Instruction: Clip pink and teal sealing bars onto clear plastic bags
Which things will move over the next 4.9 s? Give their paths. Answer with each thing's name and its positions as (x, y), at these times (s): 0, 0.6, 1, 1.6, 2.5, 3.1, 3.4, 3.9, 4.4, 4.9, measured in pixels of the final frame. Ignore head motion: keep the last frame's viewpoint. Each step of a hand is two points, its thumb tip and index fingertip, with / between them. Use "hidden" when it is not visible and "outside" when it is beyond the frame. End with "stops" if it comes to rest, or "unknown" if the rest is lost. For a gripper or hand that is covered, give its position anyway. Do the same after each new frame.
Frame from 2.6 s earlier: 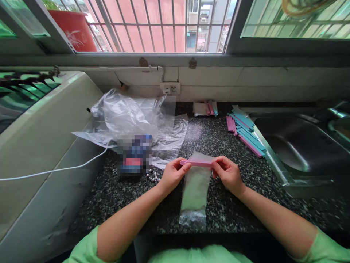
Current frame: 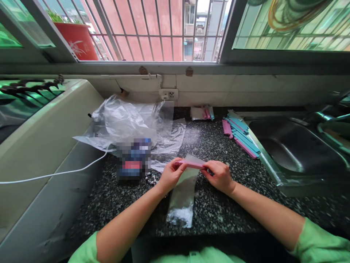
folded clear plastic bag: (184, 190) (198, 135) (201, 120) (201, 109) stops
pink sealing bar: (192, 165) (208, 126) (212, 114) stops
clear plastic bag: hidden hidden hidden hidden hidden (138, 120) (132, 123) (146, 113) (196, 135) (215, 166)
left hand: (189, 164)/(187, 164) (196, 143)/(195, 141) unknown
right hand: (201, 169)/(201, 168) (212, 134)/(212, 135) (214, 123)/(215, 124) (212, 116)/(214, 119) (203, 130)/(204, 131) (161, 131)/(162, 132) (144, 128)/(145, 129) (165, 108)/(164, 110) (221, 138)/(218, 139) (214, 159)/(215, 162)

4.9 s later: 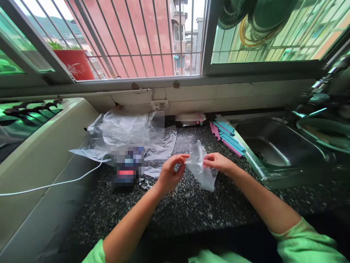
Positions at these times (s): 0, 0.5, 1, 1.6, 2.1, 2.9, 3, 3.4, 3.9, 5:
clear plastic bag: (200, 166) (187, 165) (195, 177) (195, 190) (196, 193) (196, 187) (194, 181) (189, 157) (190, 164) (196, 174)
left hand: (184, 164)/(185, 165) (175, 183)/(178, 188) (183, 208)/(188, 208) (183, 221)/(188, 215) (181, 227)/(186, 222) (172, 183)/(174, 186) (171, 178)/(173, 180) (165, 149)/(166, 144) (172, 186)/(179, 184) (177, 189)/(183, 189)
right hand: (200, 160)/(203, 163) (218, 160)/(215, 163) (222, 169)/(216, 169) (212, 165)/(204, 165) (213, 173)/(209, 172) (213, 166)/(213, 169) (214, 161)/(214, 164) (211, 139)/(211, 142) (219, 175)/(217, 177) (218, 169)/(209, 170)

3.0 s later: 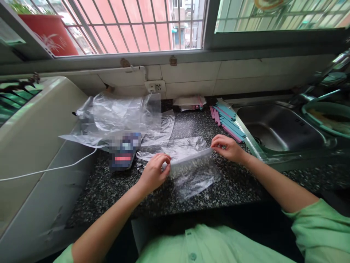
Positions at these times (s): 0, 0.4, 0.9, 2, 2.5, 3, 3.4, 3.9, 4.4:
clear plastic bag: (191, 167) (187, 142) (188, 150) (194, 160) (194, 155) (193, 153) (192, 151) (189, 148) (190, 149)
left hand: (169, 164)/(171, 166) (162, 134)/(162, 129) (169, 171)/(177, 169) (175, 174)/(180, 174) (177, 159)/(177, 161) (174, 155)/(171, 142) (173, 152)/(171, 140) (172, 151)/(170, 141) (191, 161)/(190, 157)
right hand: (212, 147)/(213, 150) (210, 124)/(211, 127) (217, 160)/(215, 162) (217, 155)/(208, 155) (214, 163)/(212, 161) (213, 155)/(217, 160) (210, 151)/(217, 157) (211, 151)/(209, 150) (211, 153)/(209, 152)

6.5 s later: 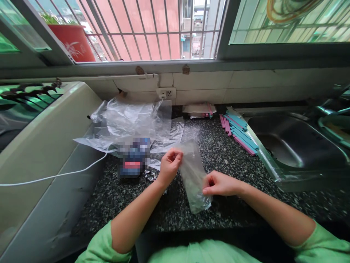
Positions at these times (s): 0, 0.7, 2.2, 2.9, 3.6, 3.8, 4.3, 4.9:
clear plastic bag: (194, 177) (201, 193) (191, 186) (190, 185) (188, 183) (188, 183) (189, 187) (192, 183)
pink sealing bar: (243, 145) (243, 145) (242, 144) (242, 145) (216, 149) (206, 154) (194, 162) (196, 159)
left hand: (185, 153)/(182, 156) (201, 169)/(197, 170) (195, 163)/(194, 163) (195, 164)/(193, 166) (192, 160)/(189, 163) (193, 161)/(188, 163) (192, 160)/(189, 162) (192, 160)/(191, 158)
right hand: (202, 192)/(207, 192) (203, 163)/(207, 165) (243, 148)/(248, 149) (243, 149)/(248, 149) (221, 153)/(222, 154) (212, 159)/(213, 160) (202, 169)/(203, 162) (207, 164)/(208, 158)

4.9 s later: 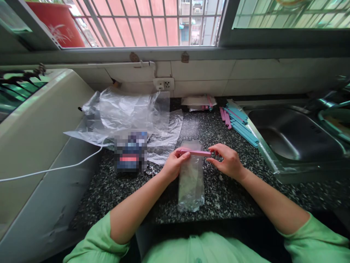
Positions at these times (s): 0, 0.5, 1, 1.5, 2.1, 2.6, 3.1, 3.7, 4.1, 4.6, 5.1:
clear plastic bag: (191, 177) (189, 176) (188, 182) (183, 183) (185, 187) (188, 186) (189, 185) (191, 184) (191, 182) stops
pink sealing bar: (196, 153) (198, 150) (196, 151) (195, 154) (196, 156) (196, 155) (196, 154) (198, 151) (202, 149) (213, 150) (213, 150)
left hand: (191, 153)/(190, 152) (193, 156)/(192, 152) (193, 161)/(193, 155) (190, 159)/(190, 155) (187, 149)/(188, 158) (185, 149)/(187, 156) (185, 148)/(186, 155) (184, 147)/(186, 154) (182, 147)/(184, 153) (180, 146)/(183, 152) (180, 145)/(181, 152)
right hand: (207, 157)/(208, 151) (210, 155)/(209, 155) (209, 156)/(208, 156) (208, 158)/(206, 157) (206, 160)/(207, 160) (207, 158)/(207, 159) (207, 157)/(206, 157) (211, 153)/(209, 152) (214, 151)/(211, 150) stops

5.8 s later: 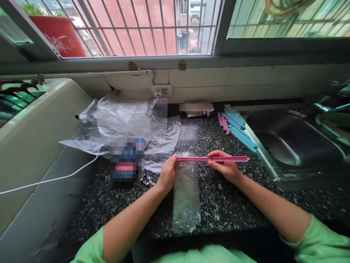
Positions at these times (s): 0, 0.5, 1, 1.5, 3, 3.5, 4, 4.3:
pink sealing bar: (211, 159) (213, 156) (208, 160) (210, 160) (203, 164) (193, 165) (191, 162) (190, 161)
left hand: (178, 154)/(182, 162) (186, 160)/(185, 161) (192, 167)/(191, 160) (190, 162)/(182, 149) (188, 161)/(182, 168) (190, 163)/(184, 168) (191, 163)/(191, 165) (192, 166)/(194, 163)
right hand: (208, 162)/(208, 158) (210, 157)/(211, 155) (205, 160)/(206, 159) (206, 162)/(207, 160) (208, 167)/(207, 166) (208, 170)/(205, 166) (206, 169)/(202, 165) (207, 167)/(201, 164)

